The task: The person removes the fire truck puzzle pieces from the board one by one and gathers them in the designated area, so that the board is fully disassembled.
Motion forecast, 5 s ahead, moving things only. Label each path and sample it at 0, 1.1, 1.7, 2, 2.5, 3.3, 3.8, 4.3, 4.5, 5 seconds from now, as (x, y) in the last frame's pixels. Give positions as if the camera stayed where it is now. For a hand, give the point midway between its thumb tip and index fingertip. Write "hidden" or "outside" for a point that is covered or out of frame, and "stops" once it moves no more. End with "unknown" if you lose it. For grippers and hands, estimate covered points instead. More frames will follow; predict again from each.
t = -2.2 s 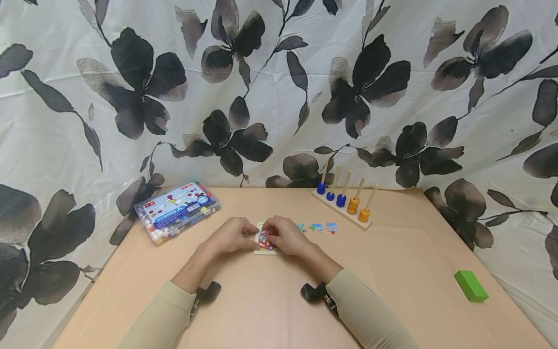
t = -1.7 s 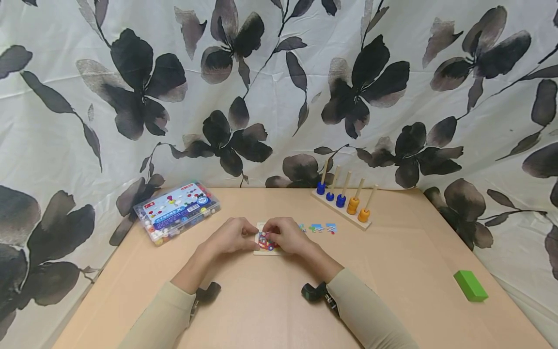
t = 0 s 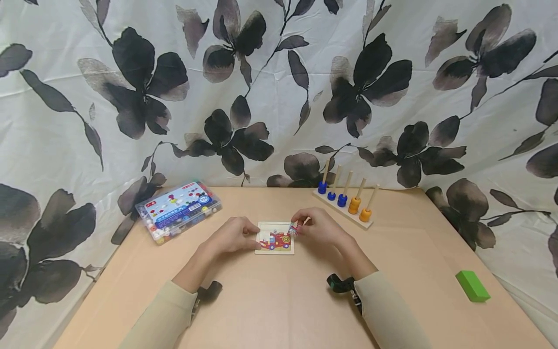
red and blue puzzle piece with truck windshield: (293, 230) (304, 237) (304, 239) stops
right hand: (293, 227) (303, 235) (302, 237) (302, 237) (303, 238) (303, 240) (304, 240) (303, 237) (301, 231) (295, 223)

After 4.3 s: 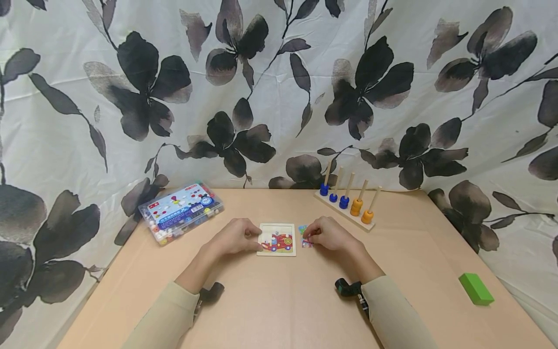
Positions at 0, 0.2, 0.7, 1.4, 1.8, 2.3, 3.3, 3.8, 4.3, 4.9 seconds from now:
right hand: (305, 239) (302, 232) (296, 225) (284, 228) (279, 232) (274, 235) (272, 240) stops

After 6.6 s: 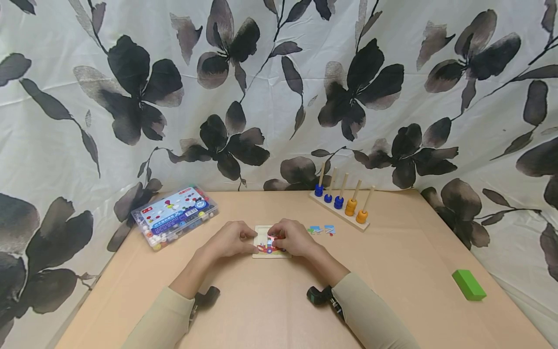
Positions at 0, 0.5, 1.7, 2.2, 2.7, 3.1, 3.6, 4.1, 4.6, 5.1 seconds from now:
red puzzle piece with blue truck window: (272, 240) (272, 240) (278, 237) (287, 233) (298, 232) (303, 233) (311, 235) (315, 238) (317, 242) (317, 245)
right hand: (268, 240) (268, 239) (275, 233) (285, 229) (297, 227) (304, 227) (310, 230) (314, 234) (316, 239) (315, 242)

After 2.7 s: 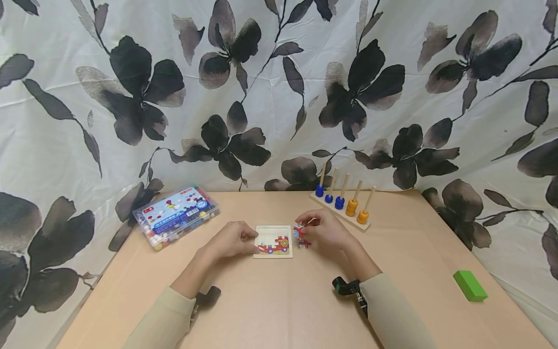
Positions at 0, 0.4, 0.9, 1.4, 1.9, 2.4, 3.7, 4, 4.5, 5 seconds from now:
red puzzle piece with blue truck window: (299, 232) (304, 233) (312, 235) (316, 238) (318, 242) (318, 245) stops
right hand: (298, 227) (305, 227) (311, 230) (315, 234) (317, 239) (316, 242) (316, 243) (312, 237) (304, 233) (294, 234)

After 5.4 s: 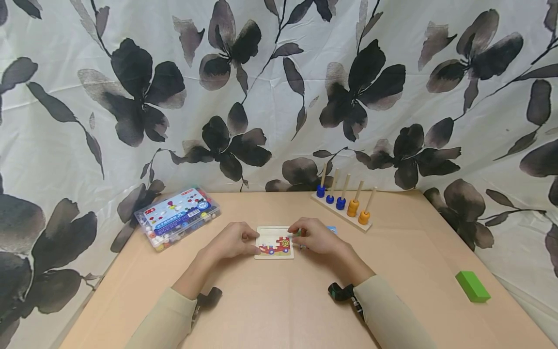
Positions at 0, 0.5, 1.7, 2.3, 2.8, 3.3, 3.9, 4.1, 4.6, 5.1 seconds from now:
red puzzle piece with yellow hose reel: (285, 242) (285, 242) (283, 243) (283, 242) (283, 241) (284, 241) (286, 240) (288, 240) (296, 236) (303, 234)
right hand: (289, 238) (283, 240) (279, 243) (279, 242) (279, 242) (280, 244) (282, 244) (286, 241) (295, 235) (302, 234)

